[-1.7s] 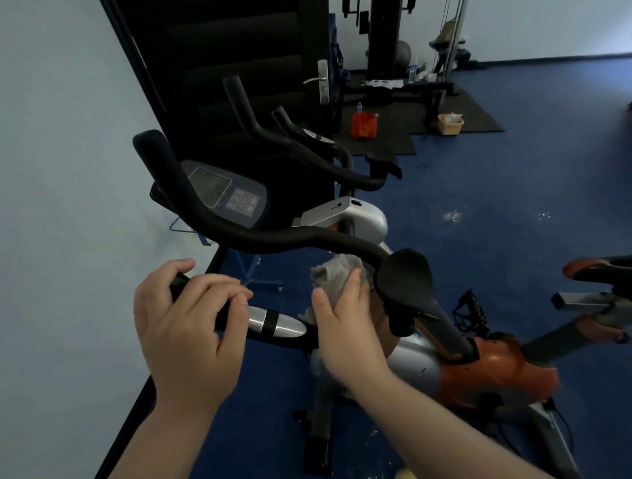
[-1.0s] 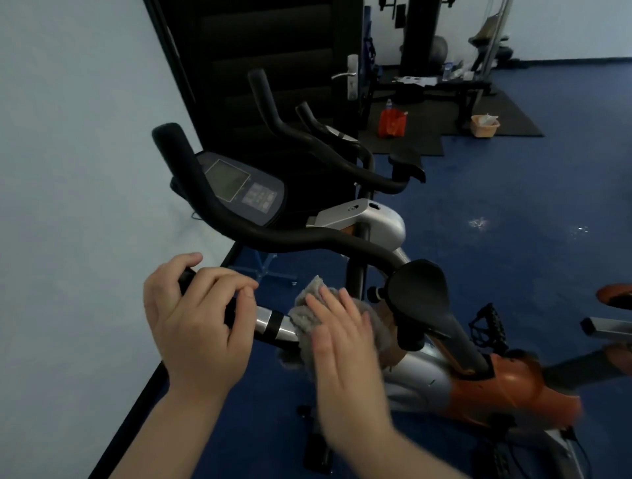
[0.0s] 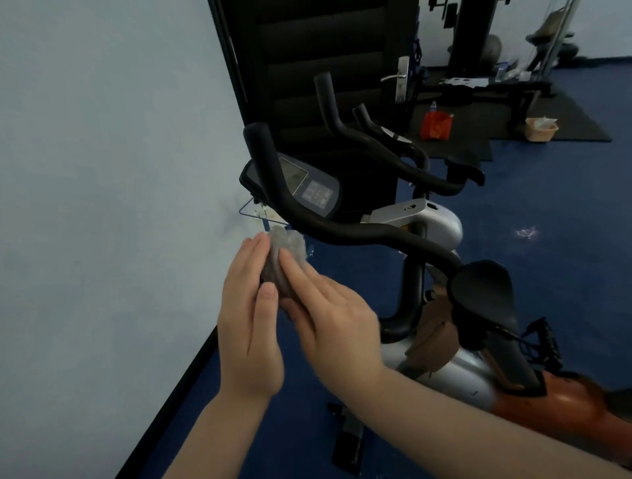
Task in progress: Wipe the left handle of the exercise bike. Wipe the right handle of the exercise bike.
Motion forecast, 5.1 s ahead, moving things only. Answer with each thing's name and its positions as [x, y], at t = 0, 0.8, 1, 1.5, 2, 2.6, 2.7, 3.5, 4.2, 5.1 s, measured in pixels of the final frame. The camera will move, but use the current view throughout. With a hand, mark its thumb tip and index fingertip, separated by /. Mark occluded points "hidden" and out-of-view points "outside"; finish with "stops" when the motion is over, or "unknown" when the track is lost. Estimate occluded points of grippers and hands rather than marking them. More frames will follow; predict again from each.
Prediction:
grey cleaning cloth: [284, 257] [560, 478] outside outside outside outside outside outside outside [530, 199]
left hand: [263, 280]/[264, 236] outside/[572, 436] outside outside outside outside outside outside outside [538, 213]/[522, 219]
right hand: [288, 291]/[285, 254] outside/[572, 465] outside outside outside outside outside outside outside [532, 195]/[522, 200]

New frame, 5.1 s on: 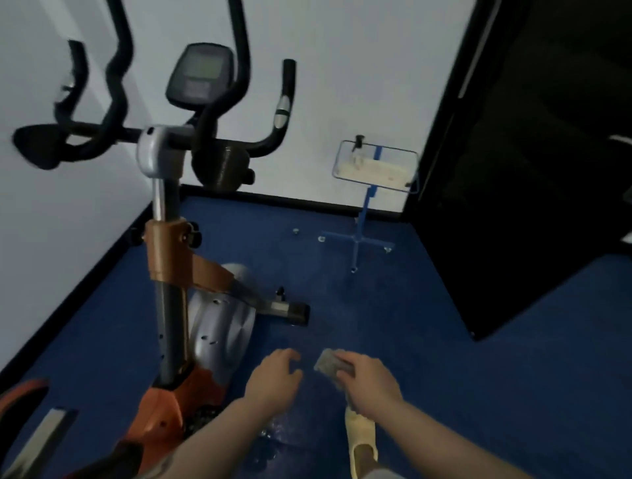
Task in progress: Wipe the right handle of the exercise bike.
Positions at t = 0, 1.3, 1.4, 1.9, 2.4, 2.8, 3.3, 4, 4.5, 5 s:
grey cleaning cloth: [332, 365] [205, 154] [204, 151] [219, 158] [231, 157] [229, 157] [222, 168] [241, 102] [229, 143] [244, 142]
left hand: [299, 367]/[299, 353] [189, 161]/[198, 148] [185, 158]/[198, 151] [193, 142]/[207, 152] [191, 142]/[204, 150] [191, 143]/[203, 148] [191, 152]/[201, 151] [211, 143]/[211, 130] [209, 141]/[210, 144] [221, 136]/[222, 137]
right hand: [338, 368]/[330, 354] [221, 161]/[214, 154] [217, 157]/[209, 145] [204, 139]/[207, 149] [228, 148]/[237, 157] [228, 149]/[232, 149] [204, 137]/[216, 149] [246, 104]/[256, 112] [233, 146]/[220, 129] [275, 155]/[246, 141]

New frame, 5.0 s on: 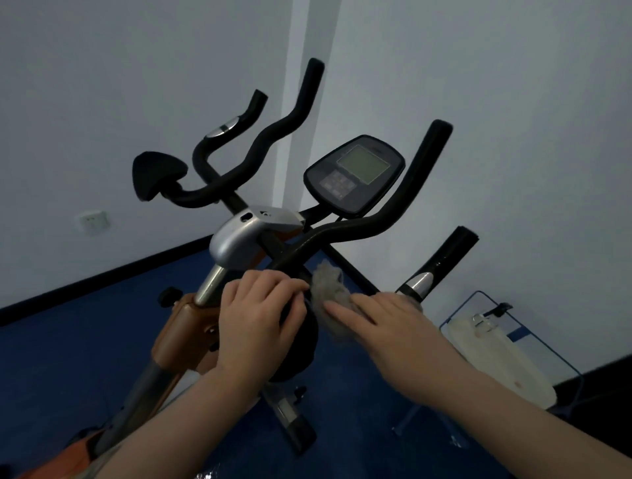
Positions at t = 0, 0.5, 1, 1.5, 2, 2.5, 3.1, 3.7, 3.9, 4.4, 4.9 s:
grey cleaning cloth: [331, 296] [403, 267] [392, 278] [443, 212] [430, 281] [452, 240] [407, 257] [357, 309] [341, 363] [331, 348] [316, 307]
left hand: [296, 292]/[301, 287] [343, 272]/[352, 275] [354, 287]/[360, 288] [362, 295]/[362, 298] [368, 302]/[360, 300] [370, 298]/[358, 298] [366, 289]/[354, 291] [287, 280]/[287, 277] [271, 277]/[278, 273] [276, 280]/[286, 278] [277, 280]/[285, 278]
right hand: [360, 338]/[334, 298] [416, 265]/[412, 263] [398, 280]/[392, 280] [479, 211]/[460, 208] [439, 285]/[427, 272] [470, 250]/[455, 238] [412, 275]/[396, 253] [349, 326]/[377, 318] [337, 316]/[334, 302] [320, 299]/[335, 305] [292, 277]/[301, 274]

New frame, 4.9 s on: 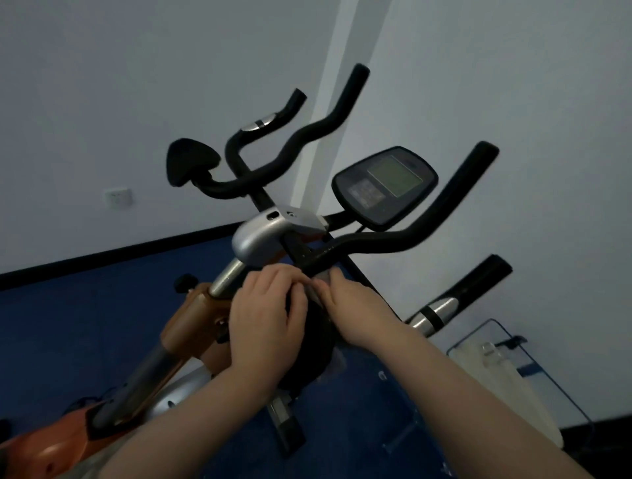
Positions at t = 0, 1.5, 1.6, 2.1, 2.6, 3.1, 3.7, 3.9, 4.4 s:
grey cleaning cloth: [331, 316] [287, 268] [299, 267] [296, 280] [348, 249] [348, 228] [369, 235] [415, 203] [421, 209]
left hand: [298, 285]/[306, 283] [272, 280]/[276, 277] [273, 279]/[276, 274] [259, 277]/[267, 275] [302, 263]/[305, 243] [309, 247]/[316, 236] [349, 231]/[360, 216] [350, 236]/[361, 224] [360, 246]/[371, 231]
right hand: [311, 282]/[319, 280] [292, 287]/[270, 272] [302, 282]/[278, 267] [304, 269]/[292, 270] [359, 234]/[348, 221] [355, 222]/[354, 209] [362, 237]/[365, 222] [420, 202]/[425, 198] [425, 215]/[429, 204]

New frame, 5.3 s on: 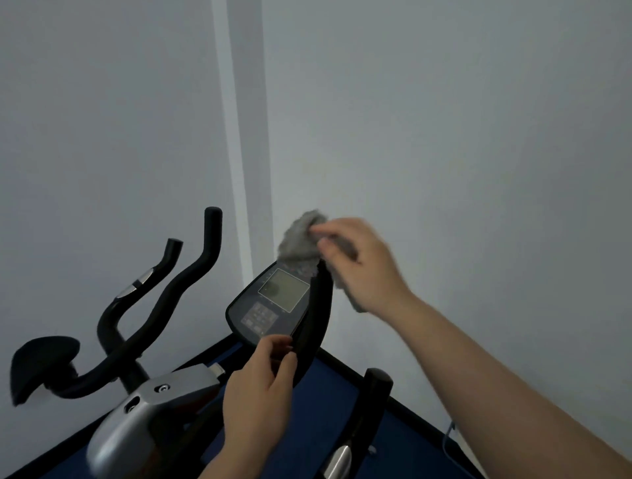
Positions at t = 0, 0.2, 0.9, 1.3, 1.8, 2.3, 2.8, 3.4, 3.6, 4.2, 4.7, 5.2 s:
grey cleaning cloth: [311, 243] [306, 267] [302, 263] [320, 283] [325, 284] [318, 273] [312, 329] [299, 315] [295, 338] [302, 328] [241, 373] [250, 401]
left hand: [292, 352]/[297, 346] [294, 357]/[302, 347] [295, 359]/[298, 344] [292, 362]/[303, 355] [253, 383]/[266, 385] [255, 382]/[264, 388] [254, 383]/[264, 388] [251, 387]/[265, 382] [251, 384]/[266, 377] [249, 383]/[259, 386] [210, 427]/[212, 372] [149, 467]/[170, 441]
right hand: [321, 243]/[310, 236] [315, 267]/[300, 264] [322, 261]/[307, 239] [330, 308]/[338, 278] [344, 252]/[314, 265] [309, 265]/[323, 245] [321, 331]/[333, 295] [289, 333]/[279, 323] [255, 348]/[259, 359] [289, 335]/[291, 322] [237, 376]/[234, 374] [232, 366]/[229, 359]

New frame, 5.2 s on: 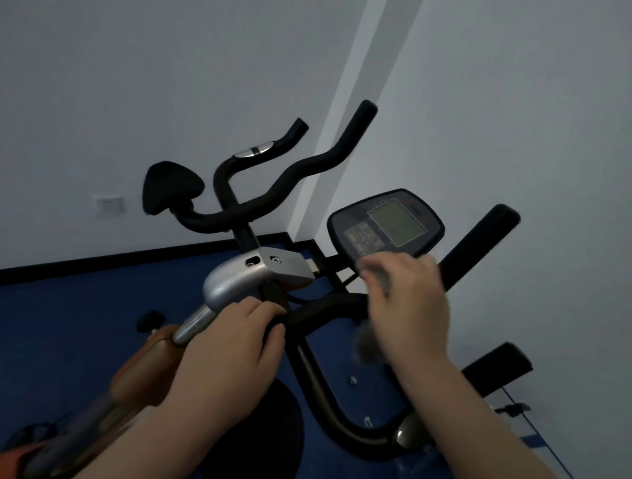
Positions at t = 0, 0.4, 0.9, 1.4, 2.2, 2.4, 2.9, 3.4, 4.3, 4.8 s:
grey cleaning cloth: [371, 311] [337, 294] [282, 309] [266, 308] [229, 271] [272, 260] [280, 259] [386, 246] [356, 235] [383, 222]
left hand: [284, 323]/[294, 310] [252, 333]/[271, 322] [214, 283]/[221, 271] [198, 294]/[204, 283] [201, 280]/[203, 267] [237, 263]/[245, 248] [264, 249]/[269, 256] [312, 241]/[322, 239] [308, 232]/[308, 237] [308, 231]/[312, 234]
right hand: [363, 273]/[361, 265] [328, 284]/[326, 275] [241, 294]/[258, 285] [259, 309]/[256, 300] [239, 282]/[210, 253] [267, 260]/[268, 235] [278, 262]/[284, 239] [401, 210]/[394, 210] [331, 223]/[347, 199] [380, 209]/[423, 202]

